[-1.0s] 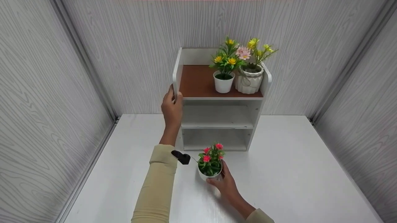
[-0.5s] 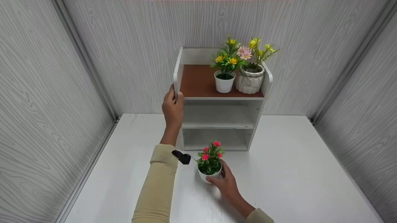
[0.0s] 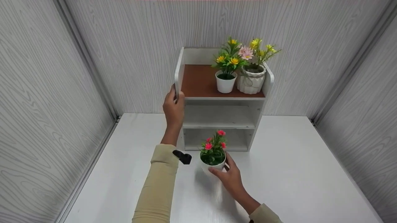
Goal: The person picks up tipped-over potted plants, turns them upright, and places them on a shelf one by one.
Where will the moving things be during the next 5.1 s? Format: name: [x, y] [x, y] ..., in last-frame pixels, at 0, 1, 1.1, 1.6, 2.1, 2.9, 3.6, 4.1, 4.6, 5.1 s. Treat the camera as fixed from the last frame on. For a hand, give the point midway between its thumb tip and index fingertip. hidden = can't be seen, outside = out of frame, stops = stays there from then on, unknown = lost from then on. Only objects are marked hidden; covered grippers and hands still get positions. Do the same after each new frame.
white pot with red flowers: [213, 159] [206, 111] [205, 108] [202, 94] [198, 84] [193, 79] [193, 77] stops
right hand: [214, 155] [208, 107] [208, 104] [204, 89] [199, 80] [194, 76] [195, 73] [195, 71] [195, 71] [202, 79]

